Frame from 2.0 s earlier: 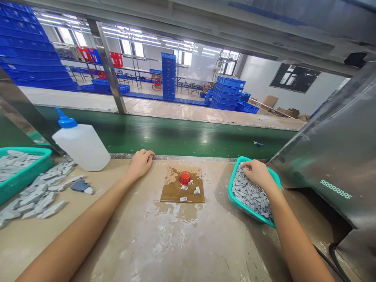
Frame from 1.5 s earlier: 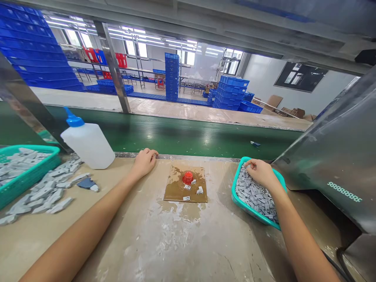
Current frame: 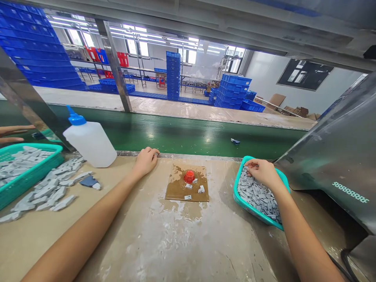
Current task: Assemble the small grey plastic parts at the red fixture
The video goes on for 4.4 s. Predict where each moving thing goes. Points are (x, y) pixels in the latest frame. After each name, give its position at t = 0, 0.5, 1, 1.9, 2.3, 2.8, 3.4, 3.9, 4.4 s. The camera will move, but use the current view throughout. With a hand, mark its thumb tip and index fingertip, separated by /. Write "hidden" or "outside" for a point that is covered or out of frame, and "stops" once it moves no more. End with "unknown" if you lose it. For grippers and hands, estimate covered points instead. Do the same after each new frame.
blue and grey plastic part: (235, 141) (235, 141) (235, 141) (191, 147) (163, 154) (167, 149) (174, 156) (181, 162) (180, 164)
small grey plastic piece: hidden hidden (246, 165) (231, 162) (193, 171) (192, 173) (191, 172) (195, 165) (192, 165)
left hand: (155, 155)/(159, 155) (154, 156)/(159, 155) (208, 145)/(213, 141) (198, 152)/(195, 148) (174, 141)/(173, 150) (179, 153)/(178, 147) (182, 160)/(183, 156) (188, 166)/(190, 163) (189, 167)/(190, 164)
right hand: (251, 170)/(245, 168) (251, 168)/(245, 168) (252, 168)/(243, 165) (234, 164)/(228, 163) (196, 173)/(193, 174) (195, 175)/(192, 178) (195, 172)/(191, 175) (197, 165)/(195, 165) (195, 168)/(191, 167)

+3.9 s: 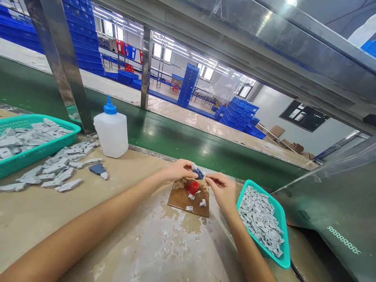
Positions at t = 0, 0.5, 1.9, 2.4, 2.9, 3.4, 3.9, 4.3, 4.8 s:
blue and grey plastic part: (198, 172) (198, 174) (162, 148) (142, 150) stops
left hand: (199, 177)/(200, 174) (201, 179)/(201, 175) (163, 156)/(161, 150) (150, 187)/(152, 175) (148, 199)/(152, 184) (167, 173)/(166, 160) (175, 154)/(174, 145) (178, 154)/(175, 146) (186, 148)/(188, 138)
right hand: (207, 178)/(205, 177) (204, 181)/(201, 179) (273, 254)/(264, 247) (265, 258)/(267, 241) (274, 270)/(273, 248) (254, 213)/(251, 204) (250, 206)/(247, 201) (259, 213)/(254, 207) (265, 207)/(262, 203)

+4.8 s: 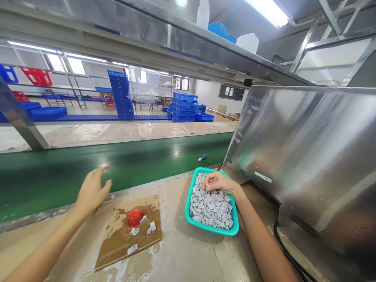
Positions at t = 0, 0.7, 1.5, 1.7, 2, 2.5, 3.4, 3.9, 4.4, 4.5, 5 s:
blue and grey plastic part: (203, 157) (197, 160) outside (14, 235) (46, 228) (65, 220) (98, 218) (105, 216) (112, 204) (99, 200) (67, 201)
small grey plastic piece: hidden (205, 177) (141, 207) (138, 208) (138, 212) (137, 211) (128, 208) hidden hidden hidden hidden
left hand: (113, 176)/(114, 161) (195, 163)/(194, 163) (98, 203)/(98, 196) (102, 200)/(104, 192) (106, 197)/(110, 194) (111, 204)/(113, 194) (118, 215)/(122, 204) (117, 213)/(122, 202) (114, 202)/(113, 193) (103, 200)/(97, 191) (110, 182)/(113, 164)
right hand: (208, 190)/(208, 187) (207, 183)/(203, 178) (146, 204)/(138, 208) (144, 207)/(138, 210) (142, 212)/(139, 217) (140, 212)/(137, 219) (132, 209)/(128, 209) (127, 215)/(120, 215) (130, 210)/(115, 202) (157, 183)/(149, 173) (210, 190)/(206, 190)

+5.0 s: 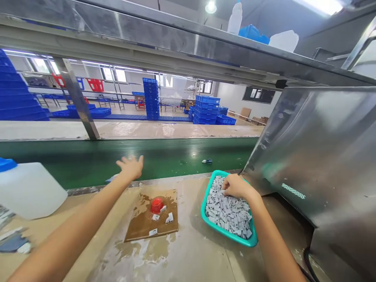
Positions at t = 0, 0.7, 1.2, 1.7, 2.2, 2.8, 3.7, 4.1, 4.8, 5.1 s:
blue and grey plastic part: (207, 161) (186, 160) (85, 217) (99, 197) (114, 197) (115, 201) (119, 202) (128, 188) (101, 182) (93, 180)
small grey plastic piece: hidden (207, 183) (146, 203) (156, 197) (157, 203) (153, 199) hidden hidden hidden hidden
left hand: (138, 172)/(141, 157) (187, 167)/(190, 165) (147, 205)/(149, 203) (138, 199)/(140, 185) (137, 194)/(140, 185) (139, 199)/(144, 192) (146, 198)/(148, 189) (142, 184)/(146, 179) (111, 184)/(112, 184) (111, 188)/(106, 176)
right hand: (226, 195)/(223, 194) (210, 185)/(203, 186) (150, 207)/(145, 209) (160, 198)/(159, 203) (162, 202)/(157, 208) (159, 200)/(154, 206) (151, 205)/(147, 200) (157, 198)/(151, 189) (204, 181)/(202, 183) (203, 183)/(202, 185)

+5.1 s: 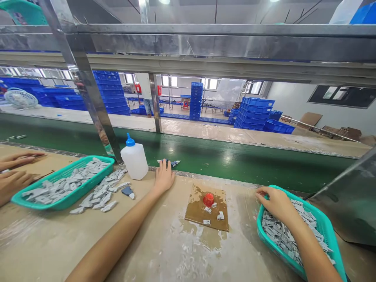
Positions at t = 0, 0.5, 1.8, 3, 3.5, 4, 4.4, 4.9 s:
blue and grey plastic part: (163, 162) (153, 159) hidden hidden hidden hidden hidden hidden
blue and grey plastic part: hidden hidden (281, 174) (281, 174) (281, 174) (269, 172) (248, 168) (180, 176)
small grey plastic piece: hidden hidden hidden hidden hidden hidden (274, 198) (222, 197)
left hand: (172, 171)/(170, 161) (183, 178)/(186, 173) (184, 177)/(186, 173) (184, 177)/(185, 172) (206, 169)/(207, 164) (259, 176)/(264, 176) (240, 173)/(241, 170) (192, 177)/(195, 174)
right hand: (258, 193)/(254, 195) (274, 200)/(266, 201) (275, 204)/(265, 203) (281, 211)/(271, 210) (292, 216)/(289, 216) unknown

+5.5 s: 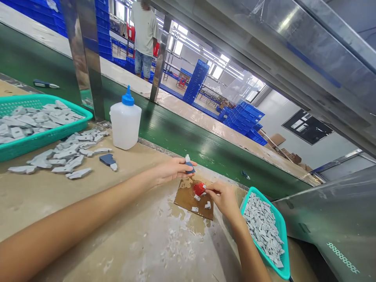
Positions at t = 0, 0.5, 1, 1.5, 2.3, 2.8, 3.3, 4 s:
blue and grey plastic part: (189, 165) (193, 174) (199, 181) (201, 176) (193, 149) (193, 149) (193, 149) hidden
blue and grey plastic part: (246, 175) (246, 175) (246, 175) (246, 175) (246, 175) (246, 165) hidden (198, 168)
small grey plastic piece: hidden hidden hidden hidden hidden hidden (235, 197) (204, 186)
left hand: (194, 168)/(197, 165) (194, 180)/(196, 174) (199, 187)/(200, 181) (205, 183)/(203, 177) (184, 151)/(191, 141) (206, 157)/(206, 157) (192, 160)/(194, 160) (193, 160)/(195, 161)
right hand: (207, 190)/(203, 191) (208, 190)/(202, 192) (205, 187)/(202, 185) (203, 189)/(198, 184) (263, 210)/(254, 204) (266, 205)/(261, 203) (236, 196)/(234, 194) (207, 189)/(203, 190)

